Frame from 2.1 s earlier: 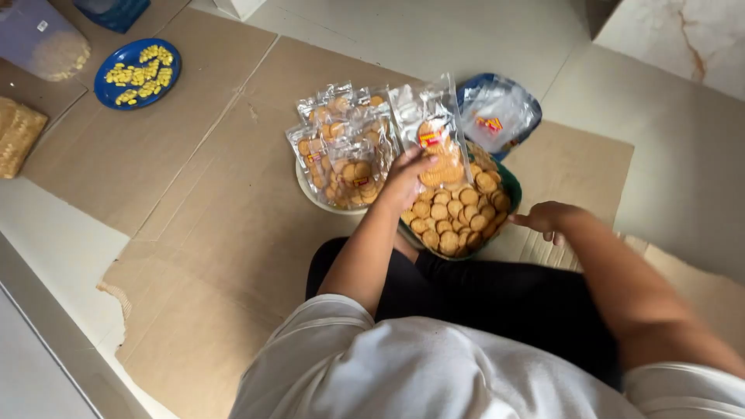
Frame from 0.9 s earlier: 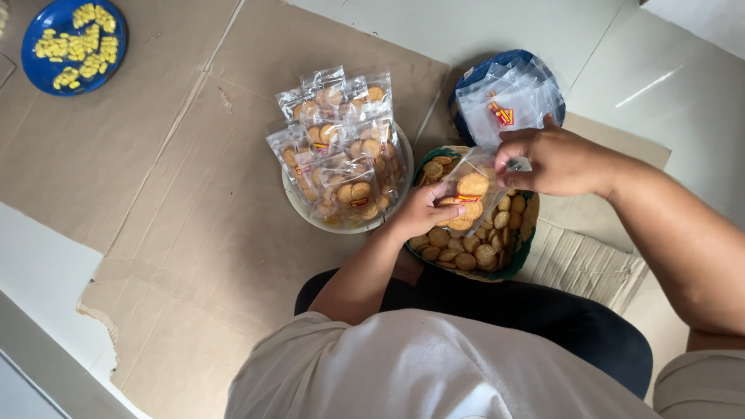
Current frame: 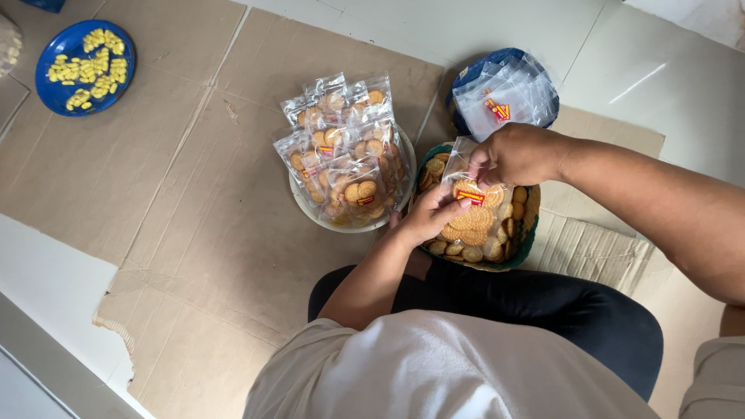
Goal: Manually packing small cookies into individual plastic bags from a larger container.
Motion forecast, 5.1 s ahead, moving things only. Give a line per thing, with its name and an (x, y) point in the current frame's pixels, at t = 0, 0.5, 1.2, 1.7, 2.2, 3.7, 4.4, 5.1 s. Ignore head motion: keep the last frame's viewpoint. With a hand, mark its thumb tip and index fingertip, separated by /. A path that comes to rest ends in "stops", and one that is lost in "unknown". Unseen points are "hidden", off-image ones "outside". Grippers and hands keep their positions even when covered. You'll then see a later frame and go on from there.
clear plastic cookie bag with red label: (469, 204) (476, 211) (479, 212) (476, 207) (454, 189) (424, 174) (447, 197) (444, 202)
small round cookie: hidden hidden hidden hidden hidden hidden (475, 166) (457, 189)
left hand: (468, 205)/(471, 195) (471, 209)/(476, 197) (474, 228)/(478, 188) (477, 214)/(478, 191) (452, 197)/(455, 183) (422, 183)/(421, 161) (444, 206)/(449, 181) (450, 212)/(454, 188)
right hand: (480, 188)/(476, 181) (482, 194)/(483, 193) (488, 195)/(491, 197) (467, 183)/(482, 178) (471, 147)/(460, 152) (444, 212)/(448, 208) (477, 169)/(483, 157) (466, 188)/(456, 178)

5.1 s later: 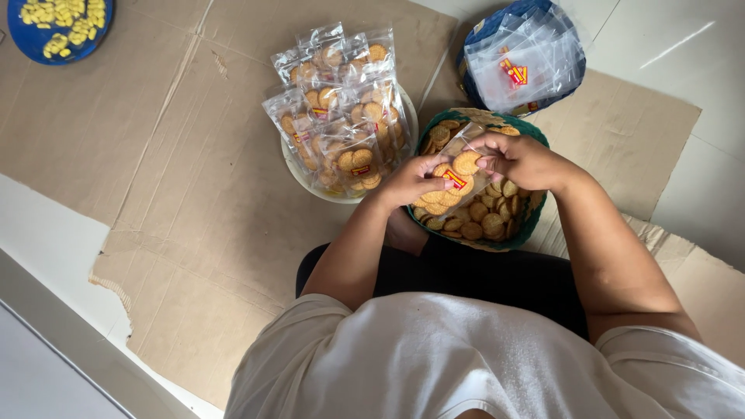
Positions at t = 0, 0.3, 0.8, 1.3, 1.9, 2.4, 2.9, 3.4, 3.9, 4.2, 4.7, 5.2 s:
clear plastic cookie bag with red label: (452, 177) (451, 175) (440, 163) (409, 138) (426, 154) (435, 173) (440, 183) (446, 188) (446, 188) (450, 195) (451, 193) (455, 203)
small round cookie: (467, 163) (467, 171) (461, 147) (418, 123) (438, 139) hidden hidden hidden hidden hidden hidden hidden
small round cookie: hidden hidden hidden hidden hidden (502, 152) (509, 140) (484, 150) (472, 157) (465, 171) (460, 170) (455, 183)
left hand: (457, 188)/(463, 161) (452, 186)/(458, 160) (434, 174)/(435, 150) (407, 149)/(402, 129) (425, 163)/(422, 142) (432, 175)/(429, 161) (442, 190)/(441, 172) (444, 195)/(445, 173) (447, 193)/(450, 168) (452, 198)/(454, 176) (460, 194)/(458, 182) (477, 203)/(476, 178)
right hand: (477, 163)/(467, 150) (470, 161)/(475, 155) (490, 119)/(489, 98) (483, 141)/(483, 131) (447, 227)/(435, 198) (507, 153)/(509, 151) (520, 135)/(522, 126) (490, 151)/(501, 140) (476, 158)/(490, 152) (477, 170)/(482, 166) (476, 177)/(484, 162) (468, 185)/(464, 173)

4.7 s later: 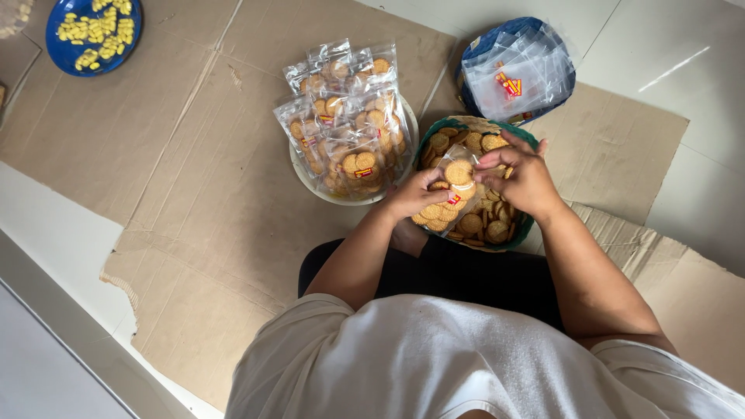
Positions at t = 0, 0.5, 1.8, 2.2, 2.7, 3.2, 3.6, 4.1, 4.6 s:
clear plastic cookie bag with red label: (451, 194) (455, 204) (453, 211) (456, 208) (459, 203) (466, 200) (461, 201) (462, 191) (469, 195)
left hand: (459, 196)/(458, 185) (475, 203)/(475, 181) (441, 168)/(441, 172) (444, 173)/(444, 173) (442, 169)/(443, 171) (463, 166)/(462, 163) (469, 170)/(468, 165) (461, 153)/(466, 154) (462, 151)/(465, 158)
right hand: (474, 179)/(481, 165) (467, 186)/(463, 176) (472, 173)/(475, 174) (474, 174)/(477, 174) (482, 170)/(483, 168) (487, 155)/(488, 167) (464, 168)/(467, 167) (487, 150)/(485, 156) (477, 148)/(478, 160)

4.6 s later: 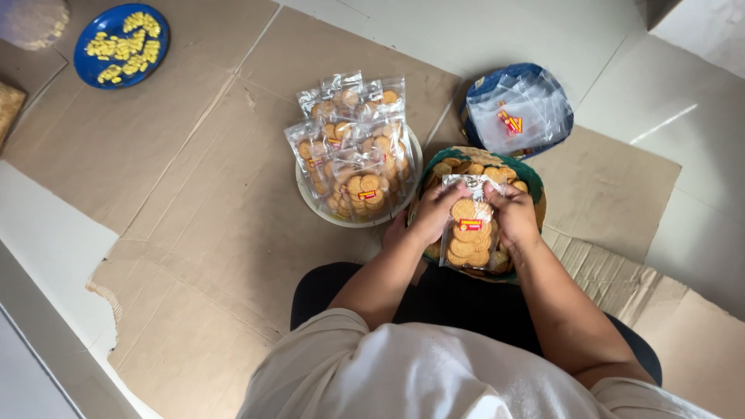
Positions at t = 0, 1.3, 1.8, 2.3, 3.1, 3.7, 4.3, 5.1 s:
clear plastic cookie bag with red label: (469, 223) (467, 225) (464, 224) (466, 225) (472, 221) (332, 178) (325, 190) (333, 196)
left hand: (463, 181)/(466, 188) (462, 181)/(463, 195) (459, 184)/(453, 194) (456, 184)/(451, 195) (459, 202)/(460, 200) (304, 166)/(305, 167) (298, 173)/(301, 172) (314, 179)/(312, 176)
right hand: (478, 179)/(478, 190) (487, 177)/(480, 194) (479, 185)/(482, 198) (484, 181)/(485, 196) (508, 181)/(507, 195) (505, 179)/(489, 186) (499, 181)/(484, 189) (360, 245)/(360, 243)

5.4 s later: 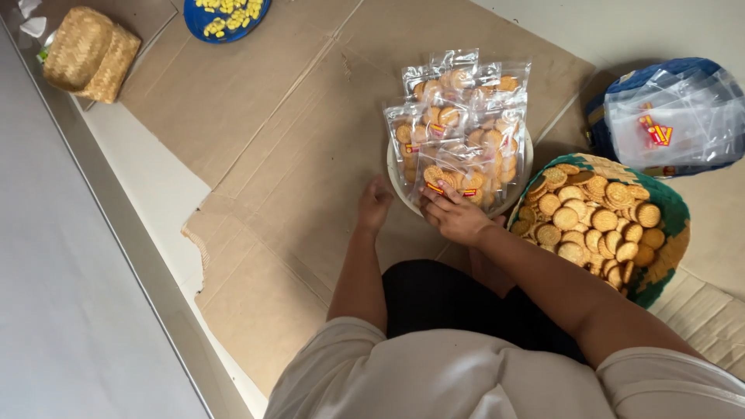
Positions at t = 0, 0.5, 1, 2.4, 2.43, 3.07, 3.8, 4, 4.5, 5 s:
clear plastic cookie bag with red label: (439, 177) (440, 169) (445, 170) (460, 178) (462, 179) (444, 175) stops
clear plastic cookie bag with red label: (652, 129) (652, 129) (652, 129) (652, 129) (681, 157) (676, 150) (571, 234) (582, 246) (571, 252) (633, 247)
pile of filled cookie bags: (460, 126) (468, 122) (483, 117) (547, 129) stops
left hand: (390, 191)/(378, 175) (410, 205)/(395, 182) (422, 203)/(397, 180) (457, 191)/(441, 154) (465, 192)/(448, 154) (558, 186)/(602, 202) (552, 192)/(606, 194) (581, 208)/(626, 212) (579, 234)/(614, 230) (581, 244)/(616, 242)
right hand: (428, 212)/(420, 208) (431, 199)/(428, 198) (431, 202)/(428, 200) (674, 159)/(655, 159) (679, 165)/(666, 163) (655, 223)/(650, 207) (599, 259)/(612, 220) (589, 242)/(638, 197) (591, 241)/(615, 232) (655, 244)/(667, 239)

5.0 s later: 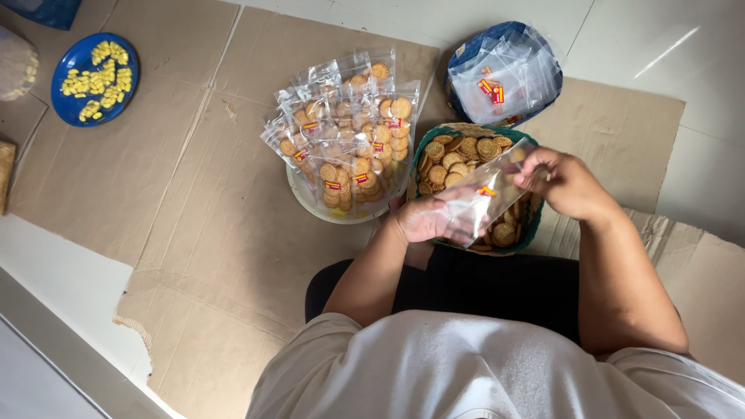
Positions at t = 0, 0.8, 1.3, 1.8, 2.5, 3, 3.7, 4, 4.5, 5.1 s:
clear plastic cookie bag with red label: (487, 193) (481, 217) (468, 217) (439, 180) (442, 193) (459, 207) (466, 216) (470, 219) (471, 217) (429, 171)
small round cookie: hidden hidden hidden hidden (472, 188) (501, 152) (469, 200) (474, 202) (467, 205) (421, 162)
left hand: (445, 206)/(477, 194) (452, 192)/(472, 187) (467, 195)/(489, 194) (416, 162)/(447, 162) (421, 170)/(455, 180) (442, 184)/(471, 199) (474, 224)/(475, 209) (478, 224)/(478, 211) (480, 222)/(479, 211) (435, 178)/(437, 173)
right hand: (509, 184)/(518, 177) (513, 211)/(518, 207) (489, 204)/(494, 199) (487, 197)/(483, 194) (485, 191)/(477, 183) (509, 151)/(518, 147) (481, 205)/(476, 195) (493, 201)/(485, 187) (487, 197)/(481, 192) (484, 237)/(482, 229)

